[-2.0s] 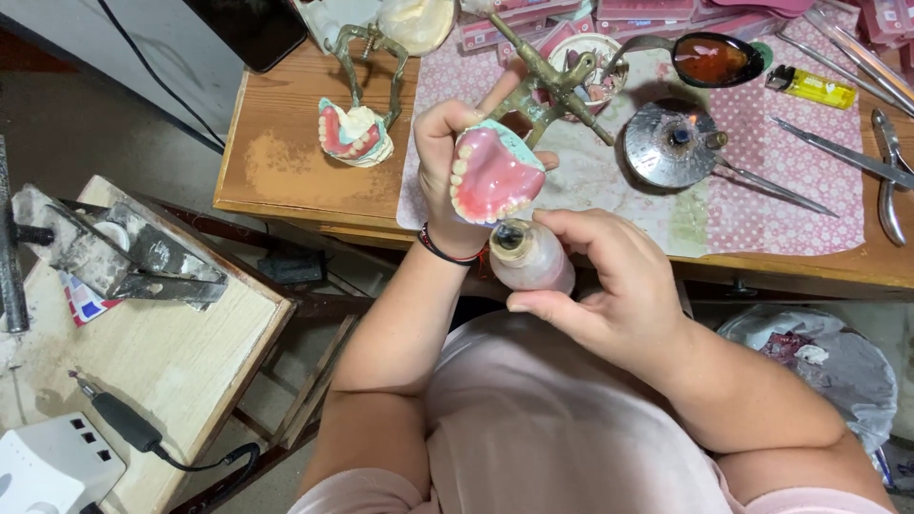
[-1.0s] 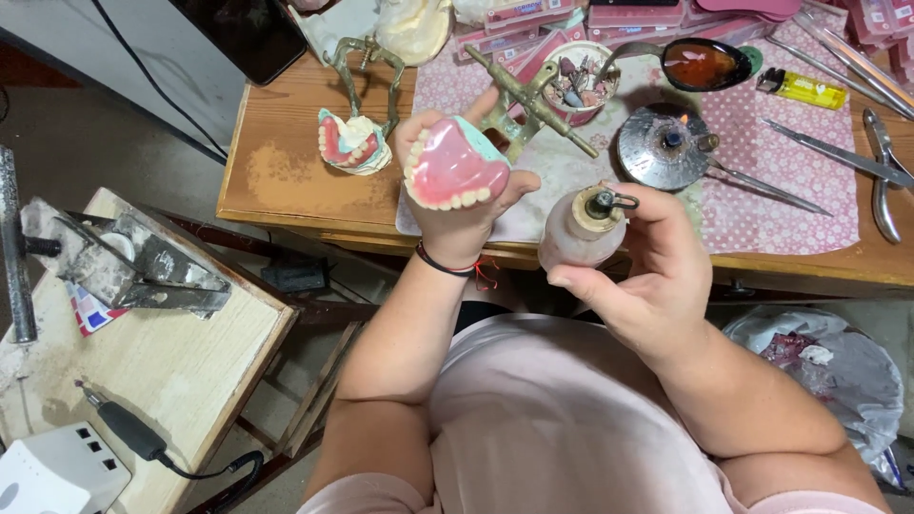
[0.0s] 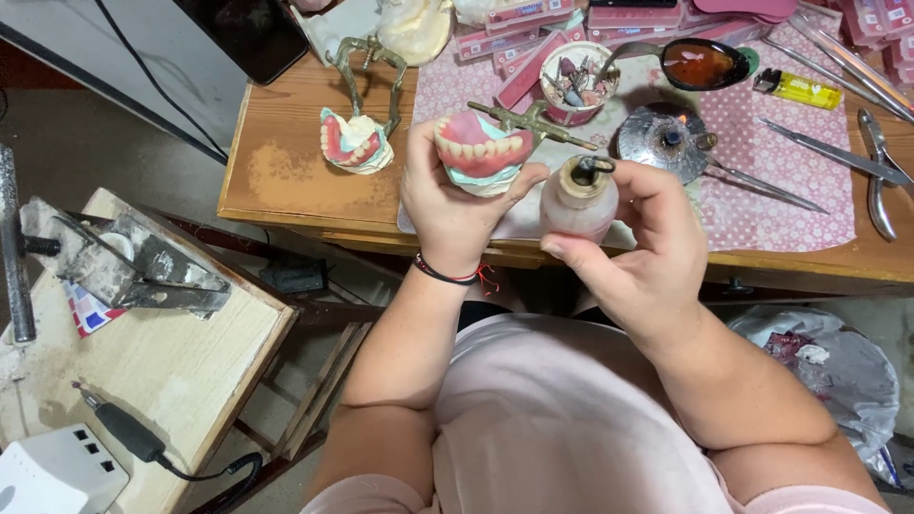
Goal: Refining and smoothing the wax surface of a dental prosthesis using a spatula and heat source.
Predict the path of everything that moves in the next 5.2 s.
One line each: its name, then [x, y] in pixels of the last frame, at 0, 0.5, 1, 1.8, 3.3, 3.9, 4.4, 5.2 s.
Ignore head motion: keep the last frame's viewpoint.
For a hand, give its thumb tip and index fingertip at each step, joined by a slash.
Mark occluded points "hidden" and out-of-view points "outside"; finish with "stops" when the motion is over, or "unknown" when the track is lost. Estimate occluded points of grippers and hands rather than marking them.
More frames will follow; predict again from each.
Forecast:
upper wax denture on plaster cast with brass articulator: [483, 151] [475, 152] [466, 144] [512, 149] [584, 153] [595, 151] stops
plastic alcohol torch bottle: [578, 200] [579, 202] [658, 193] [674, 215] outside stops
metal wax spatula: [767, 187] [767, 187] [767, 187] [767, 187] [826, 172] [825, 106] [841, 114] [757, 189]
left hand: [543, 173]/[458, 138] [536, 174]/[454, 145] [514, 184]/[496, 145] [524, 197]/[513, 193] [577, 177]/[573, 215] [593, 170]/[572, 205] stops
right hand: [549, 237]/[607, 177] [551, 241]/[605, 173] [628, 243]/[706, 163] [637, 254]/[706, 175] [754, 222]/[786, 168] [845, 86]/[822, 93] [859, 92]/[834, 104] [763, 183]/[741, 180]

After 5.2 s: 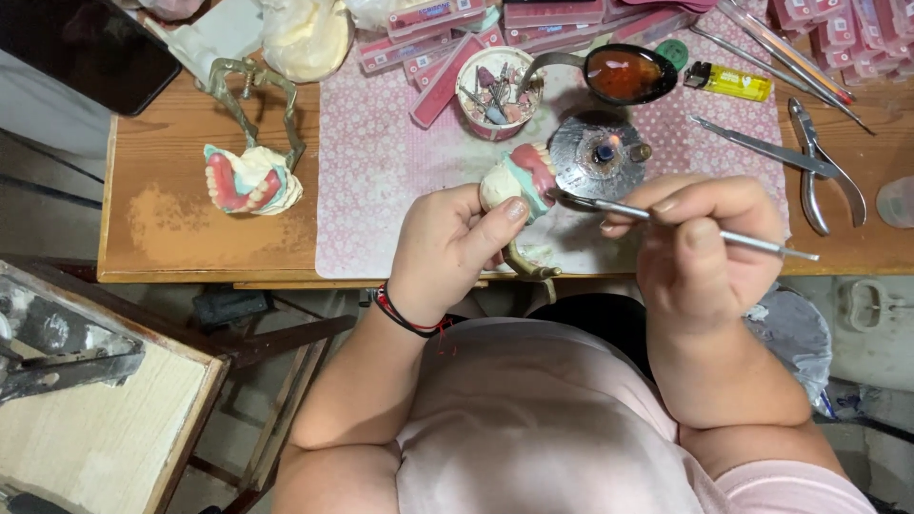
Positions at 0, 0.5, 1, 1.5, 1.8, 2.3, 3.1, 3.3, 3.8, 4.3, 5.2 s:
upper wax denture on plaster cast with brass articulator: [520, 183] [518, 182] [516, 183] [516, 191] [517, 193] [519, 196] [518, 198] [514, 197] [510, 192] [507, 186] [491, 174]
plastic alcohol torch bottle: [898, 201] [898, 201] [898, 201] [898, 201] [898, 201] [898, 201] [898, 201] [898, 201] [898, 201] [898, 201] [808, 212]
metal wax spatula: [685, 226] [666, 243] [676, 232] [644, 209] [633, 195] [642, 208] [753, 185] [793, 117] [822, 147] [712, 198] [708, 213]
left hand: [519, 208]/[504, 243] [517, 206]/[502, 242] [513, 205]/[499, 245] [513, 212]/[489, 251] [514, 214]/[483, 252] [515, 219]/[483, 254] [516, 221]/[482, 253] [511, 218]/[492, 252] [501, 211]/[498, 247] [495, 201]/[500, 238] [468, 180]/[493, 220]
right hand: [691, 223]/[669, 212] [678, 243]/[662, 230] [690, 226]/[672, 214] [675, 197]/[652, 194] [672, 182]/[643, 181] [679, 190]/[652, 191] [793, 166]/[766, 155] [800, 94]/[792, 89] [813, 128]/[801, 115] [703, 200]/[701, 195] [739, 233]/[833, 196]

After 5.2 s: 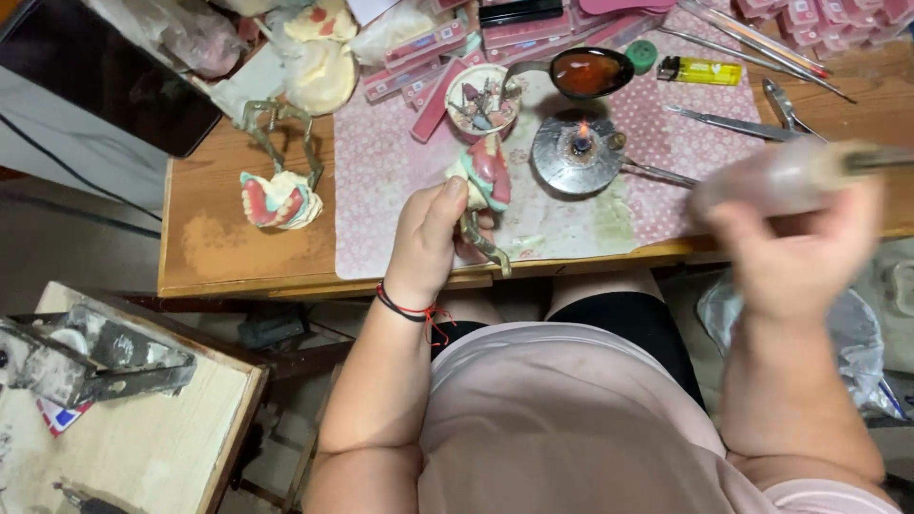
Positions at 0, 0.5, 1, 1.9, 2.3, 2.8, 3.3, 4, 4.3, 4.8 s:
upper wax denture on plaster cast with brass articulator: [481, 176] [479, 179] [480, 182] [499, 200] [496, 205] [492, 207] [489, 212] [482, 210] [476, 203] [470, 201]
plastic alcohol torch bottle: [778, 180] [555, 222] [561, 229] [599, 231] [589, 249] [570, 243] [578, 239] [585, 242] [570, 247] [577, 243]
left hand: [459, 182]/[489, 218] [467, 180]/[490, 223] [470, 189]/[489, 227] [513, 246]/[482, 215] [515, 248]/[477, 207] [516, 246]/[458, 200] [515, 247]/[449, 203] [512, 245]/[445, 203] [502, 243]/[446, 208] [492, 249]/[454, 217]
right hand: [717, 207]/[801, 163] [527, 252]/[568, 193] [530, 249]/[578, 201] [561, 272]/[623, 203] [555, 286]/[610, 223] [534, 281]/[592, 218] [540, 277]/[599, 212] [543, 285]/[611, 218] [534, 287]/[590, 219] [544, 283]/[594, 215]

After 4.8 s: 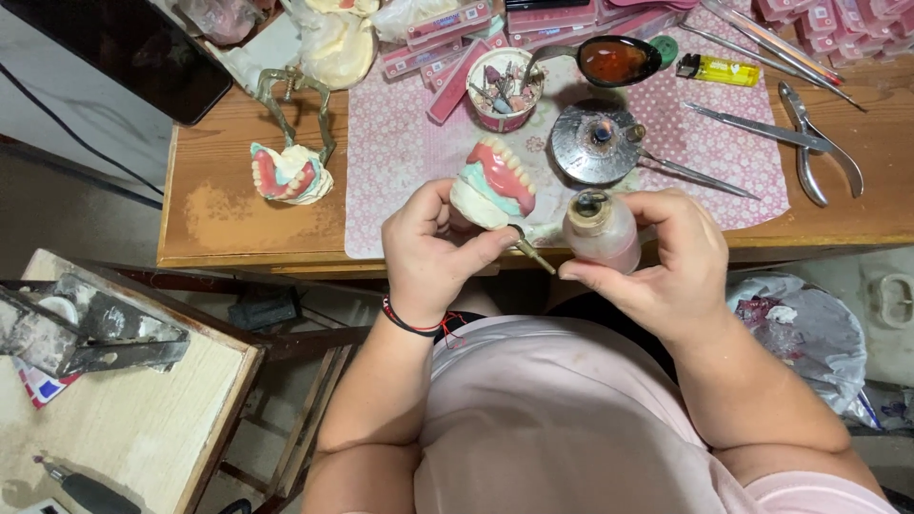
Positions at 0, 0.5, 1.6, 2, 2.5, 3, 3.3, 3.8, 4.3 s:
upper wax denture on plaster cast with brass articulator: [493, 184] [488, 186] [504, 199] [502, 186] [505, 184] [505, 188] [506, 196] stops
plastic alcohol torch bottle: [600, 231] [637, 223] [583, 234] [579, 235] [579, 228] [580, 222] [571, 227] [591, 230] [571, 239]
left hand: [513, 234]/[475, 201] [499, 240]/[479, 206] [470, 212]/[454, 185] [461, 215]/[455, 177] [464, 212]/[458, 179] [449, 204]/[464, 181] [455, 197]/[473, 194] [441, 207]/[465, 200] [443, 208]/[465, 197]
right hand: [564, 271]/[618, 204] [590, 265]/[668, 189] [550, 279]/[614, 204] [544, 274]/[612, 203] [543, 260]/[615, 199] [542, 257]/[616, 195] [538, 264]/[603, 200] [555, 266]/[625, 205] [537, 276]/[603, 211]

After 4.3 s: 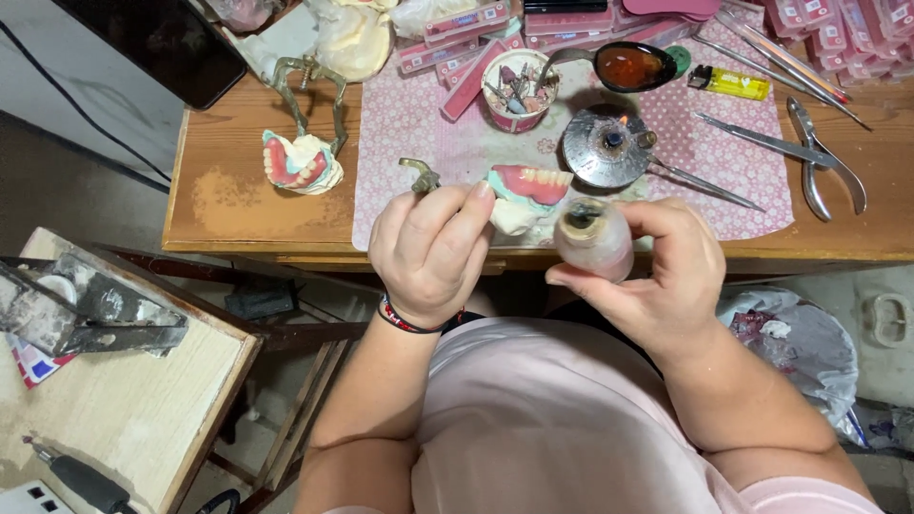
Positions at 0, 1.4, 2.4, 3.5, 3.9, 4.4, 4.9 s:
upper wax denture on plaster cast with brass articulator: [527, 196] [528, 186] [539, 176] [544, 180] [536, 188] [542, 187] [544, 191]
plastic alcohol torch bottle: [593, 238] outside [891, 174] stops
metal wax spatula: [707, 186] [707, 186] [713, 193] [711, 132] [712, 133] [715, 130] [729, 144]
left hand: [463, 203]/[487, 192] [514, 204]/[490, 171] [524, 202]/[503, 159] [530, 205]/[511, 159] [529, 220]/[507, 164] [535, 218]/[512, 161] [536, 220]/[518, 164]
right hand: [550, 276]/[620, 214] outside [687, 194]/[705, 172] [724, 116]/[702, 126] [727, 115]/[704, 126] [729, 112]/[706, 125] [748, 124]/[708, 145]

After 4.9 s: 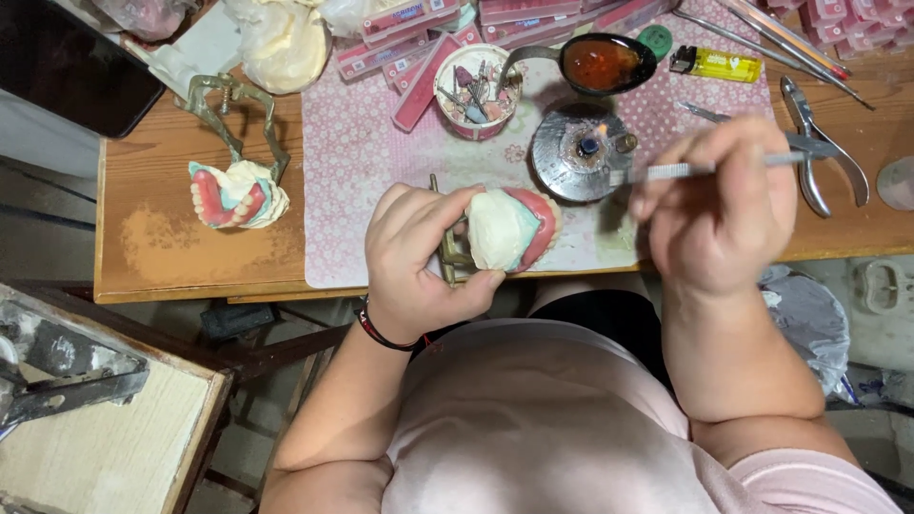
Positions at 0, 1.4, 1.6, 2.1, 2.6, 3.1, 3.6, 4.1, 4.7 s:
upper wax denture on plaster cast with brass articulator: [511, 228] [509, 233] [510, 234] [516, 232] [514, 238] [515, 241] [506, 223] [495, 217] [503, 218]
plastic alcohol torch bottle: [897, 184] [897, 184] [897, 184] [897, 184] [897, 184] [897, 184] [897, 184] [897, 184] [719, 218]
metal wax spatula: [721, 167] [687, 217] [737, 165] [704, 143] [669, 227] [671, 225] [668, 175] [678, 180] [678, 180]
left hand: [504, 266]/[480, 196] [501, 270]/[480, 201] [501, 267]/[479, 201] [491, 252]/[477, 201] [490, 258]/[477, 205] [490, 259]/[476, 208] [482, 241]/[465, 197] [486, 231]/[457, 191] [472, 231]/[462, 204]
right hand: [743, 142]/[697, 164] [698, 210]/[674, 211] [758, 140]/[719, 158] [724, 120]/[695, 134] [701, 221]/[666, 222] [708, 221]/[668, 218] [708, 177]/[696, 176] outside [662, 264]/[754, 201]

